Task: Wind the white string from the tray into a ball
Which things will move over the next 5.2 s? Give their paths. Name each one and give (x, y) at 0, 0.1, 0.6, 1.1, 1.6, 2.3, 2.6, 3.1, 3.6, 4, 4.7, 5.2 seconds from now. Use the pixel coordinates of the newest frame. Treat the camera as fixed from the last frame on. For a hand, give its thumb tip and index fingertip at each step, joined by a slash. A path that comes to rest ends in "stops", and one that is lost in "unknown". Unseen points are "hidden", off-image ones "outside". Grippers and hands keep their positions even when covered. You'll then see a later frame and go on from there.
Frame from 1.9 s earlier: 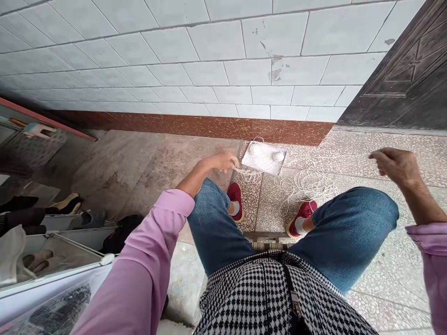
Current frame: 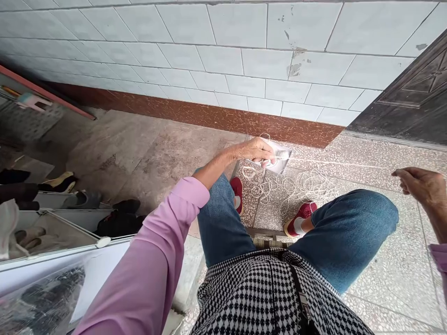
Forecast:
white string: (300, 160) (298, 166) (292, 163) (298, 163) (300, 152) (302, 154) (303, 156) (298, 152) (307, 149) (285, 159) (305, 150) (282, 159)
left hand: (275, 161)/(271, 166) (276, 163)/(272, 167) (279, 168)/(273, 169) (248, 153)/(250, 149) (299, 154)/(305, 152) (281, 156)/(280, 164) (280, 156)/(280, 163) (294, 154)/(291, 161) (276, 153)/(273, 158) (285, 157)/(282, 162) (277, 156)/(274, 162) (281, 159)/(278, 164)
right hand: (390, 166)/(389, 178) (374, 168)/(380, 178) (303, 150)/(309, 160) (344, 148)/(350, 158) (299, 154)/(309, 164) (324, 153)/(327, 162) (358, 161)/(363, 169) (299, 150)/(304, 160) (350, 147)/(353, 157) (305, 158)/(302, 156) (353, 145)/(352, 155) (330, 160)/(328, 160)

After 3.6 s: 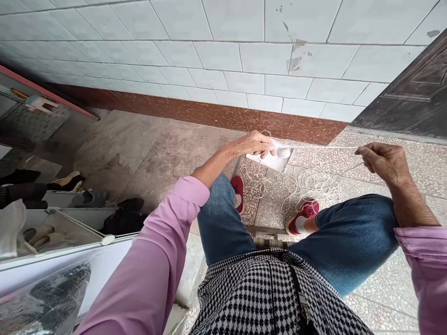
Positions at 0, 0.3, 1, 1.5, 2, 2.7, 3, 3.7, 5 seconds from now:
white string: (307, 147) (284, 158) (305, 148) (281, 158) (302, 153) (288, 155) (292, 156) (305, 159) (292, 159)
left hand: (275, 151)/(272, 157) (283, 155)/(281, 160) (276, 154)/(273, 161) (280, 157)/(277, 163) (283, 158)/(278, 165) (283, 159)/(280, 165) (285, 158)/(282, 164) (272, 163)/(268, 166) (283, 154)/(290, 153)
right hand: (353, 144)/(356, 154) (305, 156)/(302, 154) (356, 142)/(355, 152) (332, 158)/(330, 157) (336, 149)/(340, 159) (316, 155)/(310, 151) (294, 152)/(302, 163) (362, 160)/(368, 172) (295, 158)/(306, 168)

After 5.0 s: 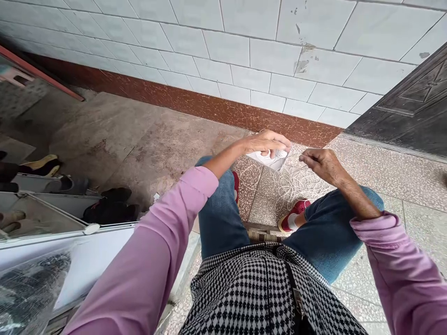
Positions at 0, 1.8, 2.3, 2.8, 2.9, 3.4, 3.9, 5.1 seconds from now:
white string: (294, 156) (309, 152) (288, 152) (302, 151) (304, 154) (302, 153) (292, 131) (301, 140)
left hand: (286, 151)/(292, 151) (272, 150)/(271, 155) (285, 153)/(282, 158) (280, 153)/(277, 158) (278, 154)/(276, 159) (282, 149)/(279, 154) (293, 130)/(287, 137) (302, 128)/(301, 139)
right hand: (297, 156)/(306, 166) (373, 163)/(365, 170) (286, 154)/(284, 159) (351, 157)/(351, 163) (354, 161)/(355, 168) (354, 175)/(358, 180) (292, 131)/(287, 144) (309, 128)/(314, 141)

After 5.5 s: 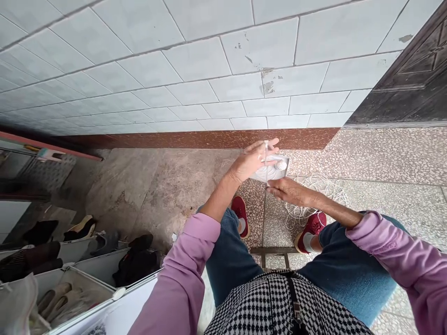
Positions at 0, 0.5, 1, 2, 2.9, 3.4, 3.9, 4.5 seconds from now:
white string: (267, 162) (284, 169) (268, 159) (278, 168) (276, 164) (264, 153) (279, 168) (254, 145)
left hand: (268, 144)/(272, 152) (280, 170)/(285, 174) (271, 148)/(276, 152) (282, 168)/(282, 172) (280, 164)/(280, 167) (257, 147)/(268, 153) unknown
right hand: (266, 190)/(272, 197) (290, 152)/(285, 147) (263, 193)/(273, 200) (276, 173)/(281, 179) (275, 168)/(281, 174) (274, 156)/(282, 169) (281, 161)/(288, 167) (268, 172)/(271, 179)

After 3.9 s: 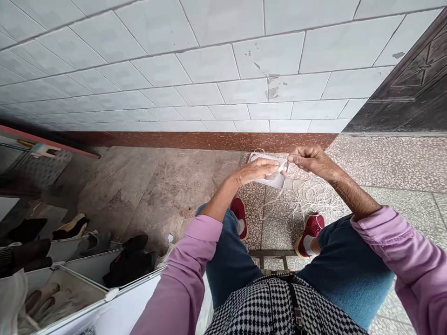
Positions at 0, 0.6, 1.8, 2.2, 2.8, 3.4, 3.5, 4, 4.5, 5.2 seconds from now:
white string: (281, 167) (258, 146) (256, 147) (275, 171) (241, 151) (275, 177) (276, 176) (281, 154) stops
right hand: (285, 161)/(290, 167) (270, 172)/(272, 179) (269, 175)/(271, 179) (286, 164)/(294, 169) (279, 175)/(277, 174) (282, 172)/(273, 167) (285, 170)/(282, 172) (290, 155)/(286, 147) (295, 150)/(292, 143) (290, 156)/(279, 135)

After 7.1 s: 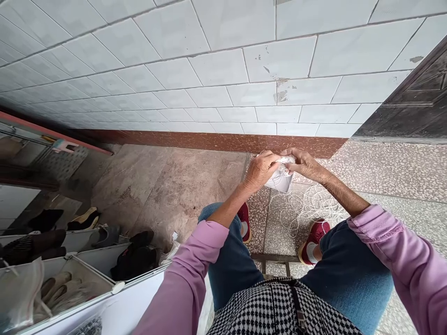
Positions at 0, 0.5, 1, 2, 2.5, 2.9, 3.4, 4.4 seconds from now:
left hand: (277, 163)/(281, 164) (283, 163)/(286, 163) (280, 160)/(284, 150) (284, 163)/(276, 160) (287, 158)/(281, 157) (291, 169)/(284, 161) (283, 164)/(279, 159) (285, 174)/(286, 169)
right hand: (282, 168)/(280, 157) (287, 160)/(290, 152) (281, 160)/(286, 157) (282, 161)/(284, 160) (285, 163)/(286, 162) (291, 166)/(296, 167) (283, 167)/(280, 162) (281, 165)/(284, 165)

